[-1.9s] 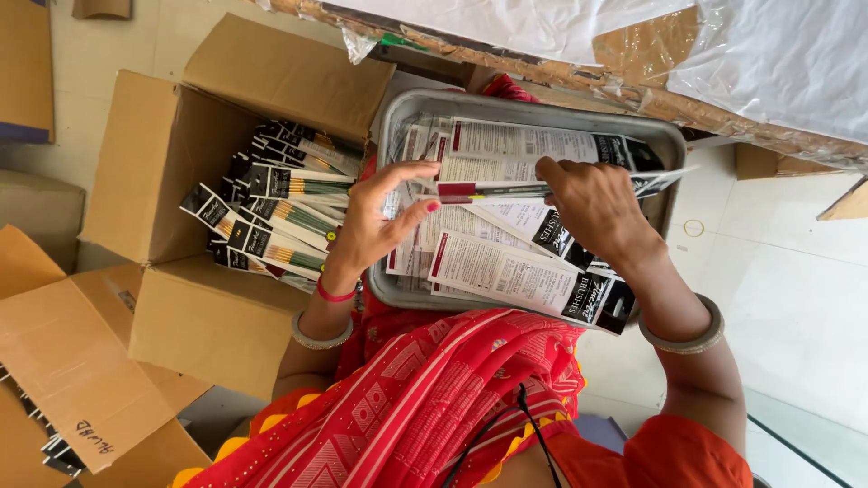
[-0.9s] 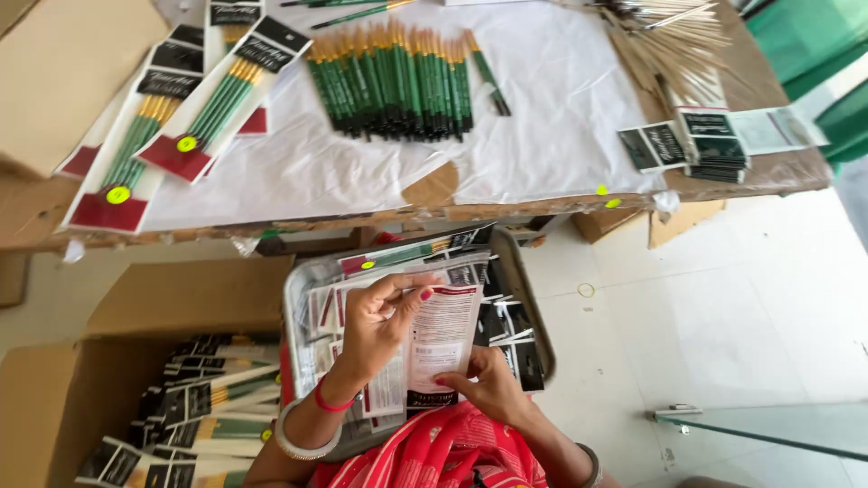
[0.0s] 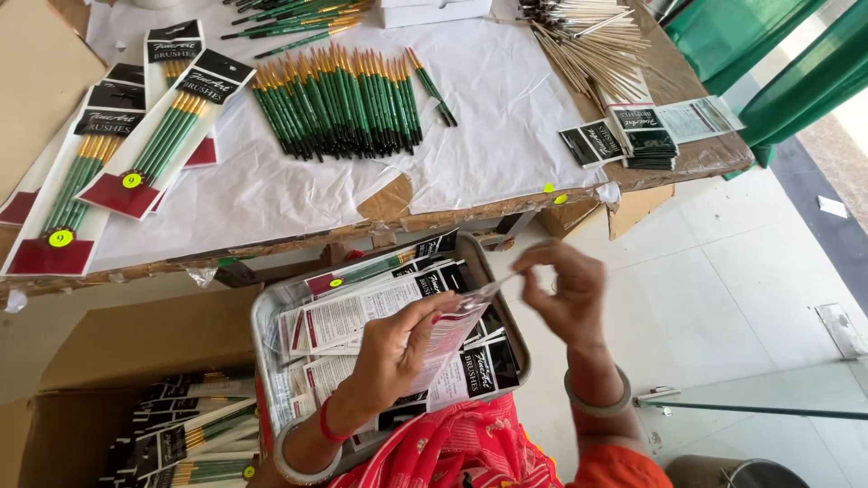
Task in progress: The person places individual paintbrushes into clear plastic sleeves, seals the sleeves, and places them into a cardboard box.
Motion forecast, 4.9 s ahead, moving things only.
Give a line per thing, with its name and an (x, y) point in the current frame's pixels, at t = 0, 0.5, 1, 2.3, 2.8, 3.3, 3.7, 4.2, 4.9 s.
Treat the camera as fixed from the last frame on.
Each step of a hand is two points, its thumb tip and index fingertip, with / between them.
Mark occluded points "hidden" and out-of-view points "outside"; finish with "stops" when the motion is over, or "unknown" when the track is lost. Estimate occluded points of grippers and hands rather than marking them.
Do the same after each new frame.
clear sleeve of green paintbrushes: (441, 339) (421, 356) (416, 359) hidden (164, 121) stops
clear sleeve of green paintbrushes: (380, 266) (380, 266) (380, 266) (380, 266) (380, 266) (380, 266) (411, 256) (415, 349) (431, 333)
left hand: (436, 319)/(449, 294) (413, 313)/(419, 296) (381, 328)/(393, 321) unknown
right hand: (526, 273)/(519, 266) (458, 313)/(454, 308) (453, 311)/(452, 313) (417, 318)/(417, 287) (418, 417)/(411, 392) (421, 393)/(410, 368) (404, 394)/(396, 369) (437, 325)/(430, 298) (431, 342)/(426, 331)

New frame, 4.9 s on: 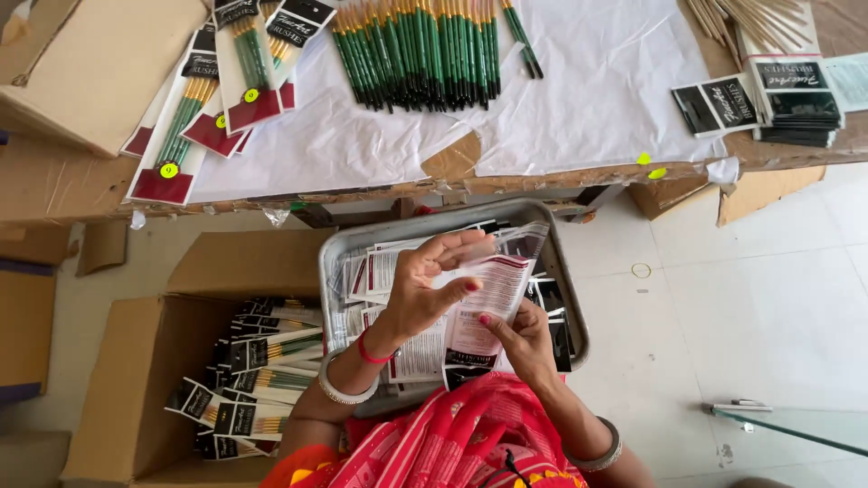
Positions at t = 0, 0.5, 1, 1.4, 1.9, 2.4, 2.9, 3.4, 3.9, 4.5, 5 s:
clear sleeve of green paintbrushes: (486, 305) (473, 312) (471, 316) (475, 320) (446, 309) (444, 323) (440, 313) (340, 116) (194, 138) stops
clear sleeve of green paintbrushes: hidden hidden hidden hidden hidden hidden hidden (434, 273) (434, 273) (425, 264) (459, 269)
left hand: (474, 285)/(484, 232) (468, 255)/(486, 244) (484, 263)/(496, 247) (494, 279)/(503, 254) (435, 269)/(445, 241) (407, 287)/(416, 282) (405, 282)/(402, 276) (321, 317)/(326, 325) (330, 333)/(340, 325) (336, 317)/(341, 309) (308, 297)/(314, 282)
right hand: (484, 315)/(480, 302) (521, 279)/(520, 273) (515, 257)/(516, 238) (539, 250)/(533, 235) (510, 267)/(506, 240) (498, 270)/(488, 273) (485, 268)/(482, 266) (298, 139)/(279, 116) (447, 301)/(436, 285) (439, 277)/(431, 244) (463, 303)/(459, 282)

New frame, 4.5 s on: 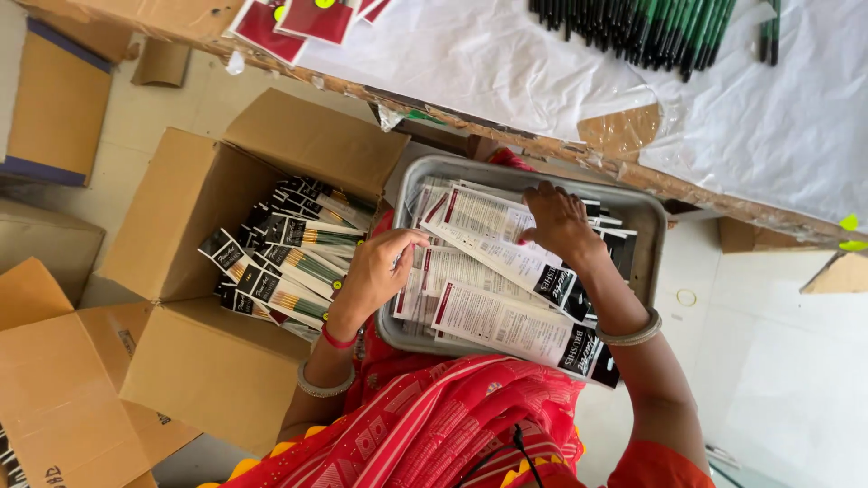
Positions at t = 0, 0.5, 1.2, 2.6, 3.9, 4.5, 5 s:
clear sleeve of green paintbrushes: (513, 221) (576, 256) (603, 302) (549, 271) outside stops
clear sleeve of green paintbrushes: (499, 255) (499, 255) (499, 255) (499, 255) (499, 255) (491, 248) (568, 275)
left hand: (413, 246)/(422, 240) (403, 219)/(412, 205) (619, 253)/(636, 240) (524, 230)/(548, 232) (365, 220)/(370, 226) (401, 235)/(410, 237) (393, 224)/(396, 215)
right hand: (521, 240)/(526, 202) (557, 290)/(565, 267) (693, 285)/(737, 279) (618, 246)/(619, 248) (469, 176)/(462, 161) (501, 260)/(520, 220) (541, 304)/(565, 271)

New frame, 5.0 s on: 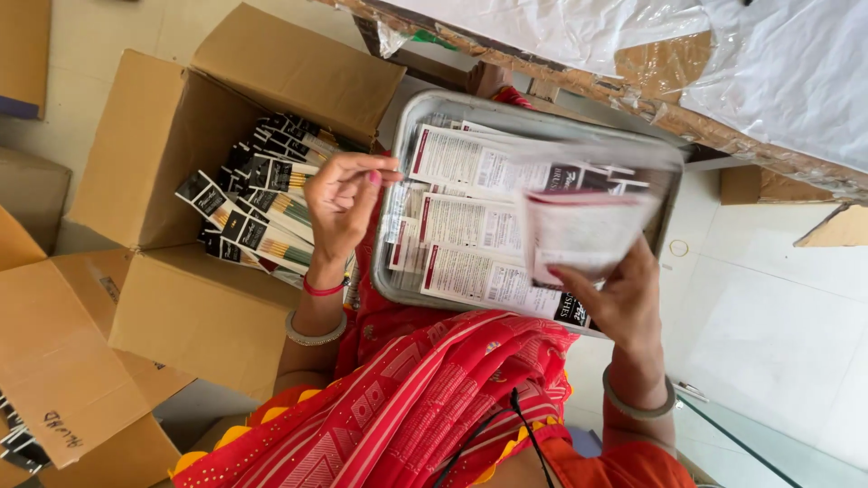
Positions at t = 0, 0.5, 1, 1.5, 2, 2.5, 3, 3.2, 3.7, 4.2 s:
clear sleeve of green paintbrushes: (580, 233) (557, 272) (608, 275) (562, 274) (554, 281) (529, 252) hidden hidden hidden outside
clear sleeve of green paintbrushes: (495, 163) (495, 163) (495, 163) (495, 163) (495, 163) (495, 163) (495, 163) (495, 163) (495, 163) (476, 176)
left hand: (384, 177)/(388, 167) (580, 214)/(595, 203) (605, 243)/(629, 225) (567, 229)/(588, 210) (529, 238)/(550, 237) (491, 206)/(497, 207) (374, 178)/(384, 177) (409, 180)/(419, 171) (427, 148)/(436, 134) (429, 135)/(429, 125)
right hand: (546, 264)/(573, 228) (614, 255)/(662, 223) (686, 230)/(700, 212) (624, 255)/(636, 238) (623, 250)/(617, 252) (534, 263)/(540, 247) (443, 4)/outside (490, 204)/(482, 183) (509, 192)/(516, 151) (502, 191)/(503, 169)

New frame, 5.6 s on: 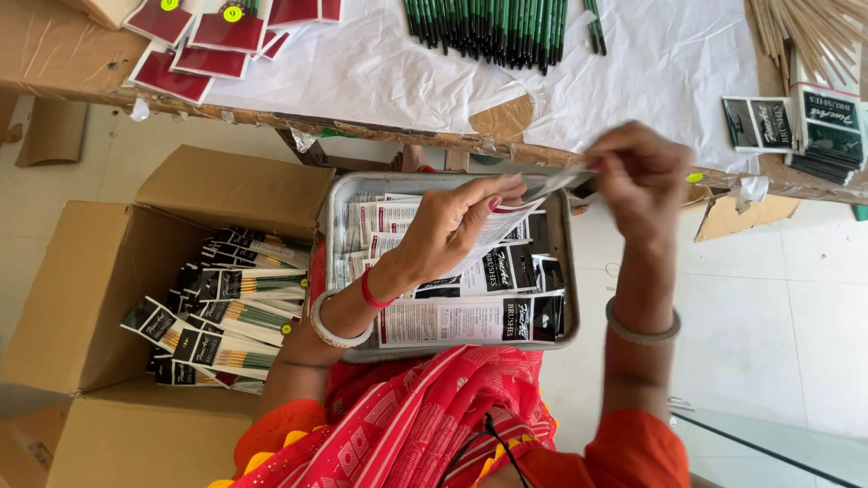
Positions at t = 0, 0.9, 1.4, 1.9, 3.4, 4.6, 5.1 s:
clear sleeve of green paintbrushes: (491, 233) (464, 253) (461, 244) hidden hidden (248, 26) (248, 26)
clear sleeve of green paintbrushes: hidden hidden hidden (438, 224) (467, 233) (464, 254) (455, 245)
left hand: (494, 203)/(513, 179) (449, 207)/(459, 200) (430, 208)/(433, 208) (356, 204)/(358, 208) (465, 195)/(458, 209) (484, 195)/(498, 166) (457, 189)/(471, 165)
right hand: (608, 163)/(599, 164) (520, 206)/(517, 208) (476, 232)/(486, 176) (369, 25)/(375, 10) (529, 211)/(545, 197) (501, 194)/(509, 175) (670, 176)/(671, 167)

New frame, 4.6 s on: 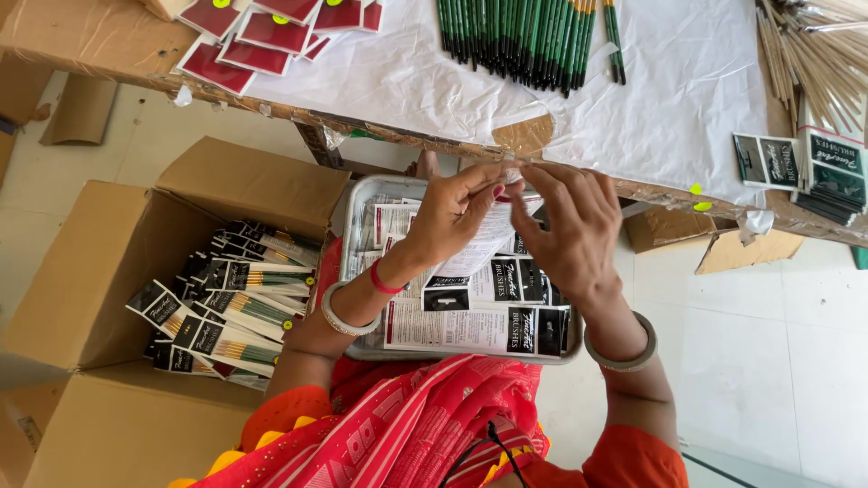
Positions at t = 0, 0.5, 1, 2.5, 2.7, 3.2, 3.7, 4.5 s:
clear sleeve of green paintbrushes: (477, 244) (467, 236) (467, 235) (337, 3) stops
clear sleeve of green paintbrushes: hidden hidden hidden (462, 221) (468, 228) (480, 215) (501, 260) (557, 235)
left hand: (500, 187)/(515, 160) (473, 181)/(488, 158) (465, 179)/(479, 163) (351, 199)/(354, 206) (359, 209)/(364, 216) (343, 194)/(352, 186) (506, 206)/(519, 201) (537, 238)/(558, 215)
right hand: (518, 187)/(528, 167) (681, 183)/(682, 174) (525, 192)/(528, 185) (431, 148)/(409, 137) (470, 241)/(469, 228) (487, 223)/(491, 211) (532, 248)/(566, 217) (701, 255)/(706, 250)

